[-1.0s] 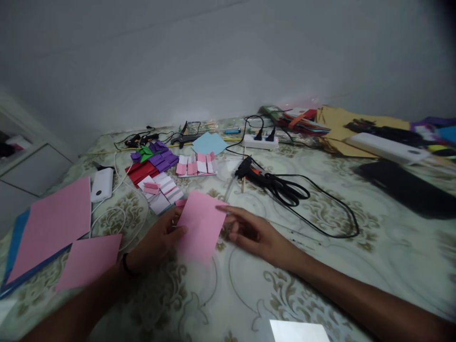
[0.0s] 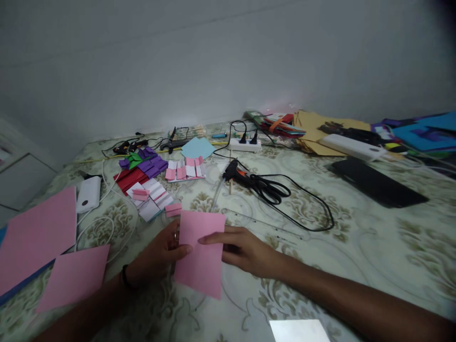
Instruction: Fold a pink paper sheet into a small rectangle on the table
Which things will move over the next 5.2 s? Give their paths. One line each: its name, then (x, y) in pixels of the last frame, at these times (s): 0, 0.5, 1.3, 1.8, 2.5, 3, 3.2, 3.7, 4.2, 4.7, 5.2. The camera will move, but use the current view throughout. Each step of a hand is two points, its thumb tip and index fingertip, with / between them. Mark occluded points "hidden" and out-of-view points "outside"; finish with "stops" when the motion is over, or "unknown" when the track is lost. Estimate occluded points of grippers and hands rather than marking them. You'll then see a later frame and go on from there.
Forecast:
pink paper sheet: (200, 252) (207, 247) (205, 228) (209, 238) (214, 247) (216, 247) (213, 240) (214, 240) (215, 243) stops
left hand: (195, 247)/(199, 223) (205, 241)/(207, 220) (200, 232)/(199, 214) (197, 225)/(204, 219) (207, 244)/(194, 255) (205, 248)/(191, 264) (203, 240)/(191, 259) (203, 235)/(203, 236) (200, 233)/(201, 222) stops
right hand: (214, 253)/(199, 243) (217, 253)/(203, 242) (218, 241)/(215, 246) (216, 230)/(221, 237) (216, 238)/(226, 242) (216, 236)/(226, 240) (218, 232)/(214, 214) (215, 236)/(217, 237) (216, 241)/(220, 241) (215, 241)/(218, 240) (215, 246)/(219, 239)

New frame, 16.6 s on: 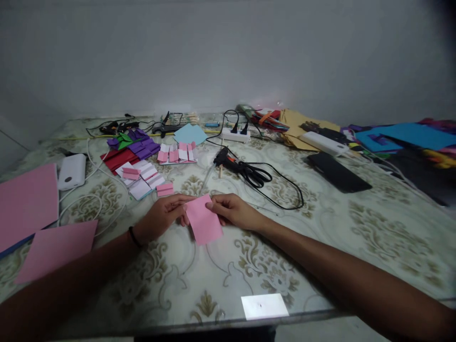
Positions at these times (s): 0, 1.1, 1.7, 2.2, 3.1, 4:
pink paper sheet: (204, 219) (203, 216) (201, 213) (198, 209) (199, 203) (196, 199)
left hand: (191, 208)/(197, 199) (191, 209)/(196, 196) (191, 207)/(192, 191) (192, 206)/(189, 189) (194, 208)/(184, 216) (193, 203)/(182, 214)

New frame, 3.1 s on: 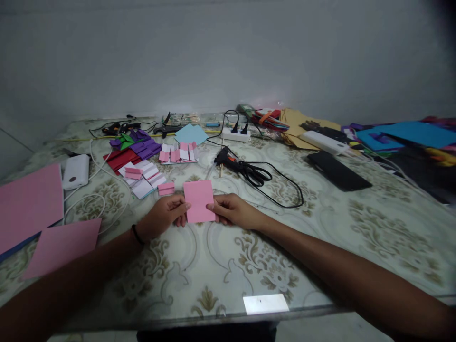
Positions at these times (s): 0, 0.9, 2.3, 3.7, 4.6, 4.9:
pink paper sheet: (199, 201) (197, 198) (200, 210) (201, 223) (203, 225) (202, 227)
left hand: (195, 206)/(185, 215) (194, 202)/(183, 213) (193, 207)/(195, 189) (194, 213)/(201, 202) (194, 214)/(201, 205) (194, 214)/(201, 207)

